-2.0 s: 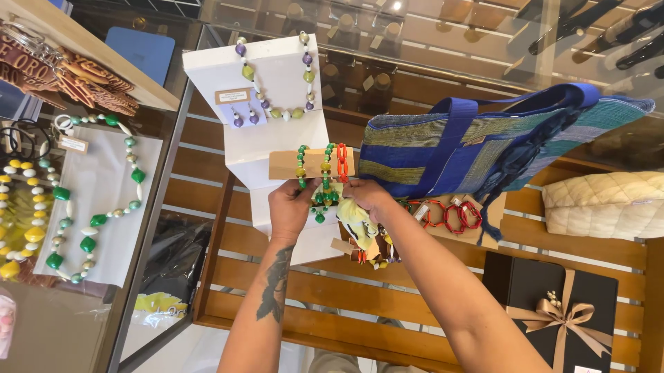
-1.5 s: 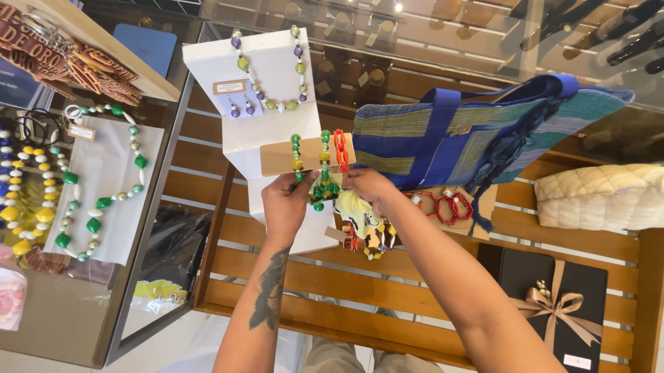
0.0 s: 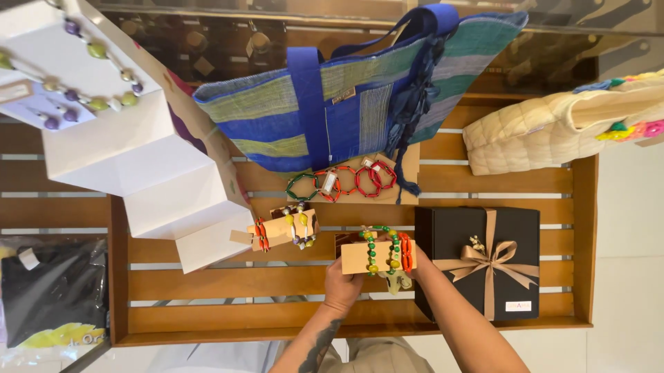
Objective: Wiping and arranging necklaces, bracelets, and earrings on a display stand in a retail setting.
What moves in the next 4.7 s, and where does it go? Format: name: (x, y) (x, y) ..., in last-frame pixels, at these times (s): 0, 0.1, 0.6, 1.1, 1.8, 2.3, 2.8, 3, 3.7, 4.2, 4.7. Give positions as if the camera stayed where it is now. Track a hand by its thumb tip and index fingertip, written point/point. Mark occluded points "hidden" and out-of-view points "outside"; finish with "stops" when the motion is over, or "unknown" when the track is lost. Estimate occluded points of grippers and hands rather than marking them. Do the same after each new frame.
wooden holder with green and orange bracelets: (378, 256) (371, 254) (356, 227) (353, 223) (352, 225) (340, 233) stops
yellow patterned cloth: (396, 281) (391, 278) (378, 257) (377, 254) (375, 264) (361, 289) (248, 306) (188, 247) (139, 203) (164, 198) (166, 203)
left hand: (361, 265)/(363, 255) (357, 264)/(357, 257) (344, 242)/(345, 240) (341, 238)/(341, 239) (342, 242)/(338, 244) (340, 258)/(325, 248) (231, 277)/(238, 270) (167, 250)/(163, 240) (150, 228)/(133, 222) (150, 231)/(133, 221) (131, 237)/(121, 225)
right hand: (384, 238)/(377, 241) (376, 238)/(372, 241) (367, 225)/(365, 224) (371, 227)/(369, 227) (379, 237)/(374, 233) (362, 260)/(358, 262) (245, 309)/(240, 270) (195, 247)/(183, 215) (149, 227)/(118, 209) (170, 225)/(141, 203) (183, 218)/(158, 201)

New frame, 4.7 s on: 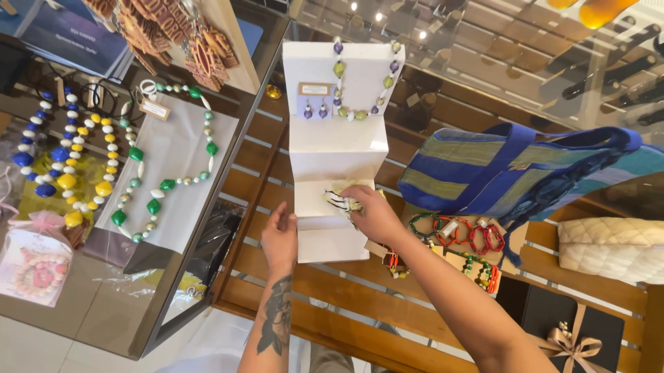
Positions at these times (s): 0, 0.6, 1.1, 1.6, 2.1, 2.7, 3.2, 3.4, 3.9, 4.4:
yellow patterned cloth: (348, 198) (393, 128) (380, 123) (393, 116) (453, 146) (528, 257) (371, 302) (294, 329) (161, 371) outside
purple and olive bead necklace: (365, 85) (365, 85) (360, 61) (379, 53) (432, 56) (503, 175) (297, 226) (215, 252) (91, 296) (72, 327)
left hand: (294, 216)/(286, 203) (334, 77)/(322, 63) (355, 69)/(341, 60) (379, 61)/(378, 43) (452, 69)/(440, 31) (510, 208)/(522, 175) (258, 309)/(265, 266) (162, 330)/(167, 290) (23, 363)/(21, 326) outside
right hand: (355, 214)/(343, 195) (401, 88)/(396, 90) (376, 83)/(370, 77) (391, 69)/(375, 56) (453, 100)/(428, 68) (522, 228)/(490, 181) (348, 273)/(304, 208) (255, 309)/(210, 242) (103, 364)/(63, 318) outside/(69, 325)

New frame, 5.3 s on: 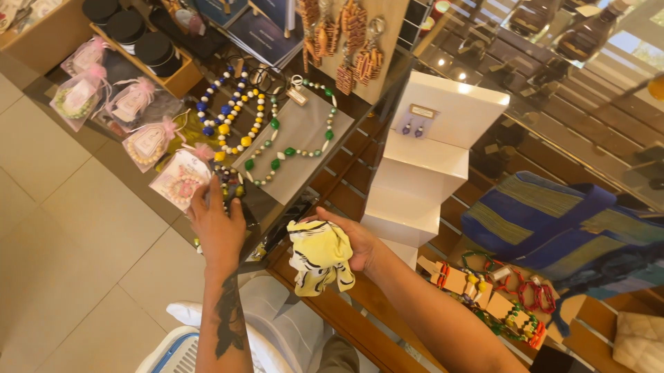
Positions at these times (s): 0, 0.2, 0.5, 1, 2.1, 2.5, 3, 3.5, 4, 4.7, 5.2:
yellow patterned cloth: (321, 256) (342, 246) (393, 218) (447, 169) (433, 172) (439, 173) (460, 199) (578, 271) (599, 309) (566, 303) (561, 306)
card with purple earrings: (418, 121) (418, 121) (418, 121) (418, 121) (425, 124) (426, 123) (435, 144) (529, 208) (552, 253) (531, 258) (526, 259)
left hand: (237, 202)/(217, 177) (246, 198)/(223, 173) (313, 180)/(302, 156) (403, 126)/(397, 114) (411, 121)/(410, 118) (411, 121)/(410, 119) (423, 140)/(419, 137) (512, 200)/(509, 197) (538, 245)/(535, 240) (520, 252)/(517, 249) (516, 253)/(514, 250)
right hand: (319, 210)/(302, 225) (355, 202)/(328, 216) (414, 194)/(385, 189) (464, 139)/(447, 134) (435, 146)/(431, 127) (440, 150)/(438, 126) (465, 176)/(465, 144) (575, 243)/(555, 208) (592, 283)/(573, 254) (561, 282)/(546, 258) (557, 285)/(542, 262)

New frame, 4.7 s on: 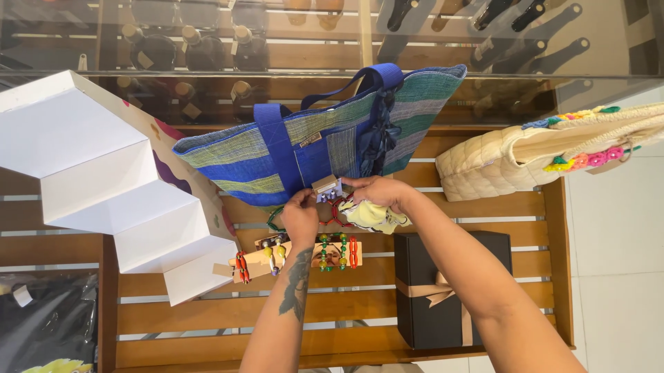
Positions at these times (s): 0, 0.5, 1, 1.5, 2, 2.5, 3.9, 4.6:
yellow patterned cloth: (371, 216) (371, 220) (359, 215) (169, 224) (69, 185) (54, 177) outside outside
left hand: (313, 194)/(311, 191) (312, 197)/(310, 194) (303, 201)/(297, 193) (135, 211)/(138, 197) (54, 215)/(35, 205) (53, 214)/(33, 203) (88, 208)/(79, 190) (92, 208)/(85, 193)
right hand: (354, 202)/(339, 181) (354, 205)/(340, 186) (348, 187)/(340, 189) (166, 224)/(156, 189) (64, 200)/(50, 174) (74, 187)/(50, 169) (1, 181)/outside outside

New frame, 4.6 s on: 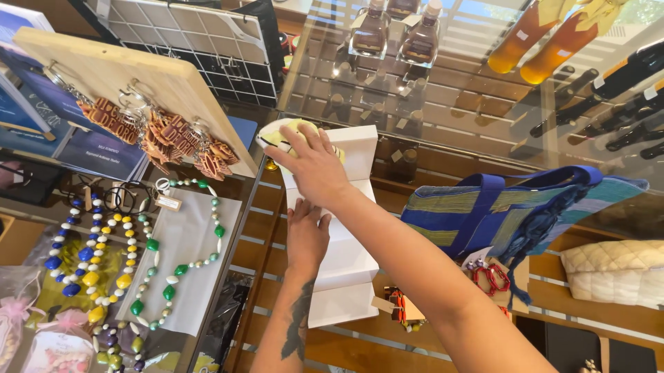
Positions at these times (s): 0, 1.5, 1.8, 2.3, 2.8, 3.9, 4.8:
yellow patterned cloth: (290, 137) (328, 178) (297, 196) (351, 212) (310, 194) (279, 154) (325, 190)
left hand: (328, 219)/(322, 206) (303, 216)/(290, 200) (297, 219)/(290, 204) (321, 209)/(312, 193) (300, 228)/(289, 207) (303, 221)/(294, 213) (301, 223)/(294, 214)
right hand: (301, 170)/(275, 146) (339, 202)/(328, 177) (318, 217)/(296, 202) (361, 190)/(349, 179) (317, 217)/(314, 193) (305, 179)/(282, 165) (330, 205)/(326, 186)

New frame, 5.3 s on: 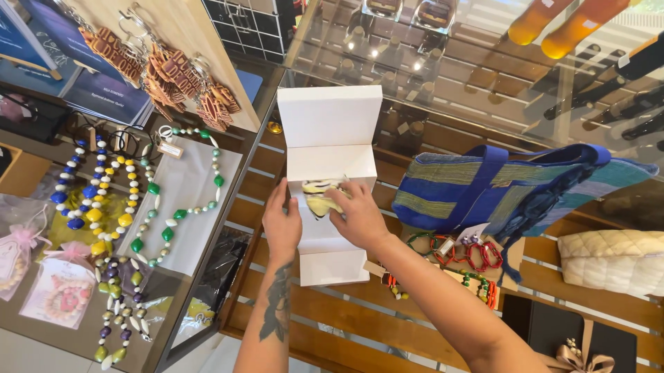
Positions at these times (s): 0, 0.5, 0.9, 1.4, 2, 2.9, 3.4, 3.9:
yellow patterned cloth: (324, 196) (309, 222) (330, 220) (324, 181) (315, 221) (334, 202) (329, 219) (328, 216)
left hand: (294, 198)/(285, 180) (301, 241)/(298, 234) (300, 238)/(290, 228) (300, 203)/(289, 171) (309, 242)/(295, 220) (317, 241)/(307, 224) (311, 237)/(296, 221) (300, 242)/(289, 224)
right hand: (332, 214)/(325, 194) (313, 243)/(311, 218) (348, 231)/(330, 219) (340, 203)/(321, 194) (327, 241)/(315, 225) (347, 221)/(335, 205) (346, 231)/(333, 215) (340, 235)/(330, 217)

